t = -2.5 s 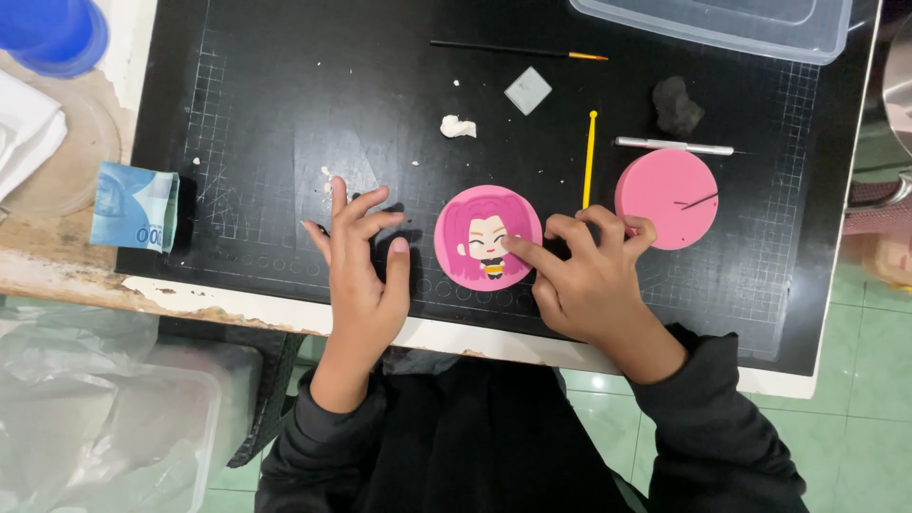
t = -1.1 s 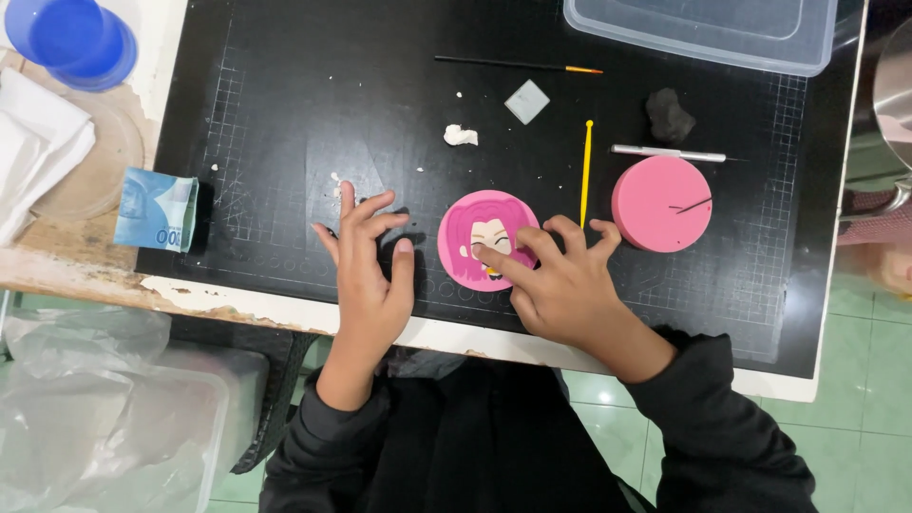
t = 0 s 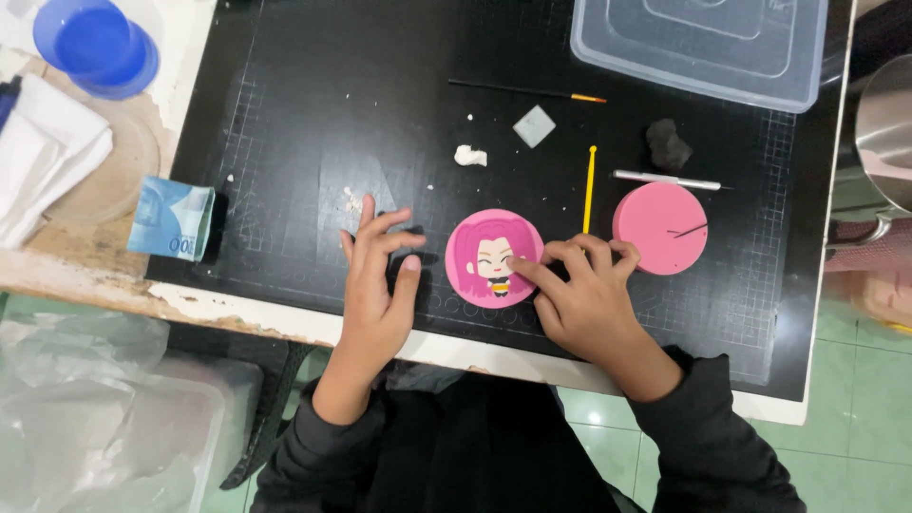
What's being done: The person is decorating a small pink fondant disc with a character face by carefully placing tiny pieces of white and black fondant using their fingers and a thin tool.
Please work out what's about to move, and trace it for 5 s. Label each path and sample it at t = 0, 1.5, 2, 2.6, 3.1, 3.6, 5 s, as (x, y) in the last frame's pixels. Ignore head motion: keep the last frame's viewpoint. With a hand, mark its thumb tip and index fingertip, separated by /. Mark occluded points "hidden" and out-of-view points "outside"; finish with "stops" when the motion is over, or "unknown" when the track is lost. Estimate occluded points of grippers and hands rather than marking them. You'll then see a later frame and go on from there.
thin black paintbrush: (527, 91) (606, 253) (593, 263) (591, 270) (624, 265) (622, 264) (540, 133)
right hand: (551, 285)/(516, 263) (557, 253)/(574, 254) (534, 262)/(562, 261) (533, 269)/(558, 266) (565, 256)/(588, 261) (563, 257)/(587, 260) (706, 150)/(695, 148)

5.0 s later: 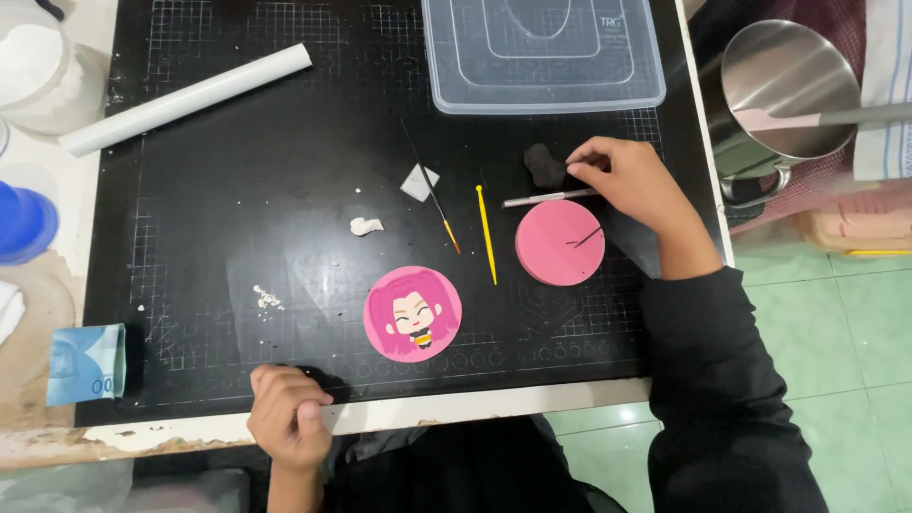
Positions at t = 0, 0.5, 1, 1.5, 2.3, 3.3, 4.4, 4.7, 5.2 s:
left hand: (309, 402)/(326, 404) (312, 399)/(328, 403) (315, 399)/(331, 404) (311, 405)/(334, 408) (343, 325)/(369, 313) (334, 332)/(363, 304) (346, 324)/(377, 298) stops
right hand: (573, 168)/(567, 167) (570, 172)/(572, 175) (573, 171)/(565, 176) (557, 181)/(567, 163) (440, 421)/(400, 392) (462, 420)/(416, 394) (464, 411)/(425, 397) (460, 422)/(416, 400) (466, 449)/(414, 403)

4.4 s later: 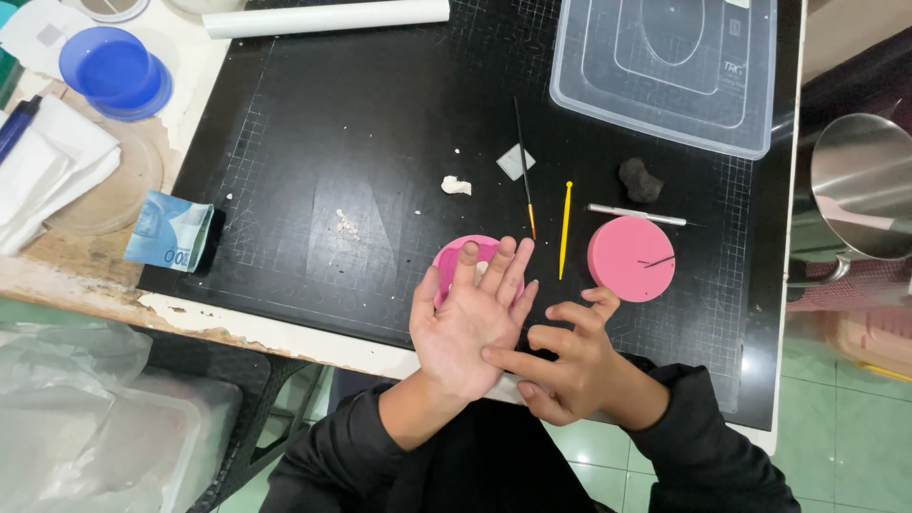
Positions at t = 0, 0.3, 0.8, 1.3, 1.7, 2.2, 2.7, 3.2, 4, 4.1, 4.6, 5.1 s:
tiny black fondant piece: hidden hidden hidden hidden (482, 345) (483, 347) (467, 348) (506, 292) (487, 292) stops
left hand: (435, 266)/(476, 250) (434, 268)/(473, 251) (427, 267)/(471, 249) (426, 268)/(471, 249) (425, 269)/(466, 251) (417, 279)/(466, 257) (407, 293)/(446, 265) (473, 343)/(451, 250) (492, 335)/(475, 253) (502, 326)/(473, 255) stops
right hand: (529, 380)/(491, 358) (526, 388)/(484, 357) (526, 414)/(479, 360) (529, 404)/(484, 346) (546, 387)/(495, 344) (495, 355)/(493, 349) (473, 346)/(478, 347) (514, 298)/(514, 292) (505, 303)/(490, 294) (517, 306)/(492, 290) stops

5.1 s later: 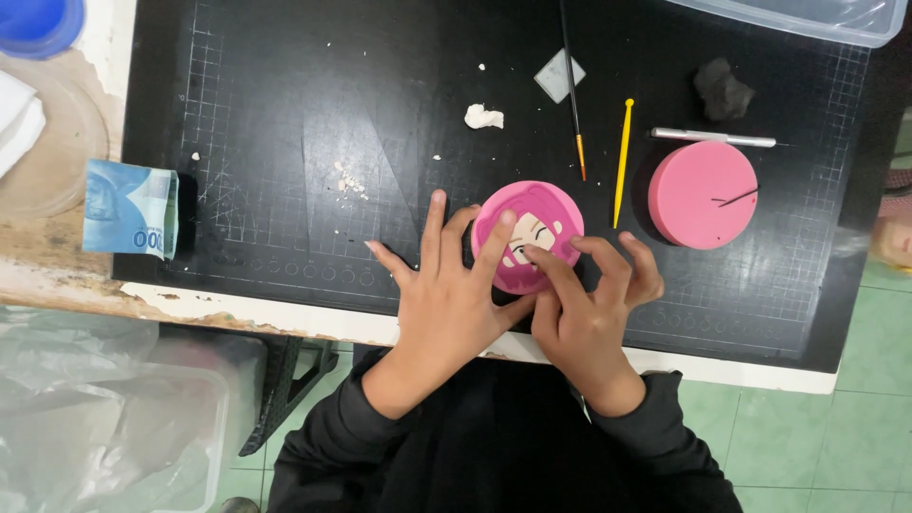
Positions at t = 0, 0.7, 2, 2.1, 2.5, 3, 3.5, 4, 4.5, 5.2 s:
left hand: (545, 294)/(510, 215) (551, 295)/(508, 211) (546, 299)/(498, 247) (545, 297)/(497, 246) (546, 299)/(512, 244) (546, 299)/(517, 237) (548, 302)/(492, 235) stops

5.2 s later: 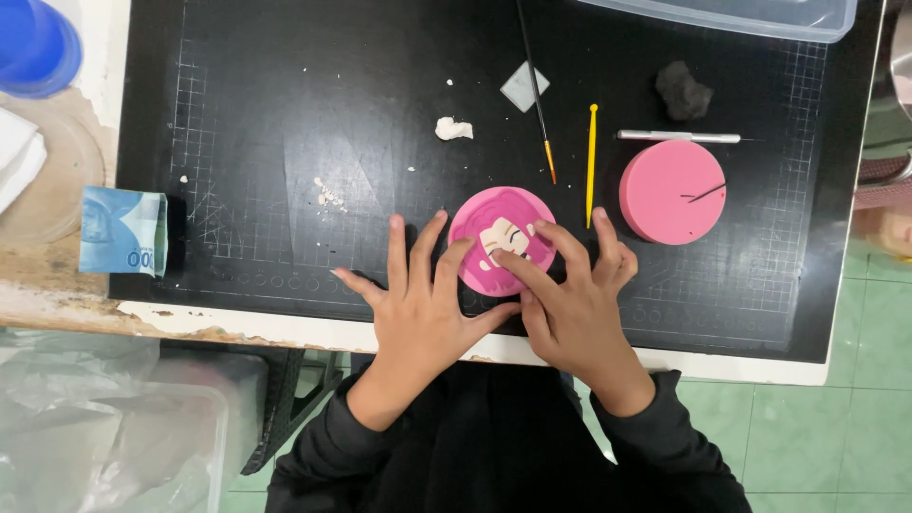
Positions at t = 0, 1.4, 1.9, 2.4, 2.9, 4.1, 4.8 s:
lump of black fondant: (683, 91) (683, 91) (683, 91) (683, 91) (683, 86) (689, 80) (712, 85)
left hand: (521, 302)/(466, 240) (521, 301)/(461, 239) (518, 298)/(460, 236) (515, 298)/(456, 240) (515, 296)/(457, 239) (517, 299)/(456, 239) (518, 276)/(525, 252)
right hand: (533, 283)/(500, 255) (537, 286)/(507, 252) (534, 287)/(502, 256) (705, 119)/(706, 106) (704, 116)/(702, 116) (723, 103)/(699, 84) (545, 271)/(536, 272)

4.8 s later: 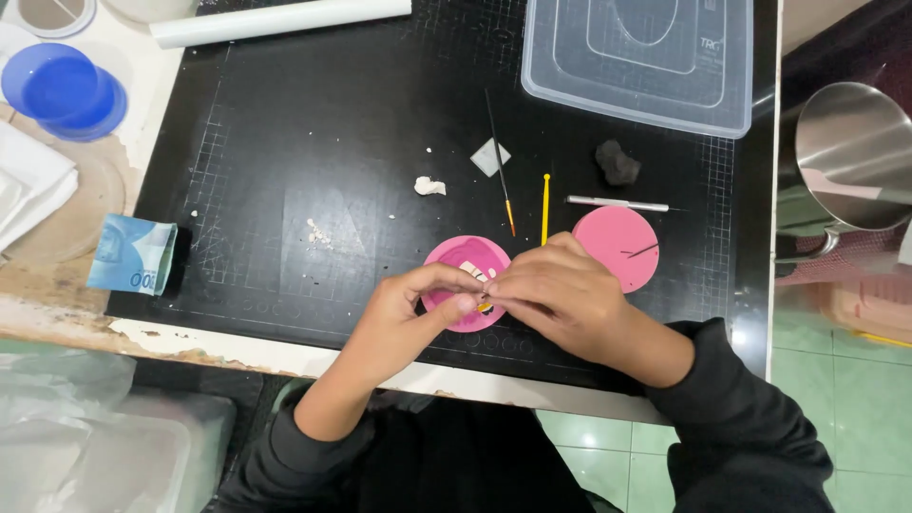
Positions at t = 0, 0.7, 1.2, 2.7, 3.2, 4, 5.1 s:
lump of black fondant: (617, 162) (617, 162) (617, 162) hidden hidden (642, 165) (585, 179)
tiny black fondant piece: (483, 295) (488, 296) hidden hidden hidden hidden (460, 370)
left hand: (475, 303)/(483, 284) (486, 306)/(488, 302) (532, 253)/(535, 261) (656, 159)/(657, 162) (656, 159)/(654, 163) (602, 158)/(619, 137) (412, 284)/(469, 265)
right hand: (497, 299)/(488, 297) (496, 302)/(489, 306) (610, 257)/(592, 267) (660, 166)/(661, 161) (674, 168)/(675, 166) (636, 209)/(637, 201) (497, 372)/(473, 367)

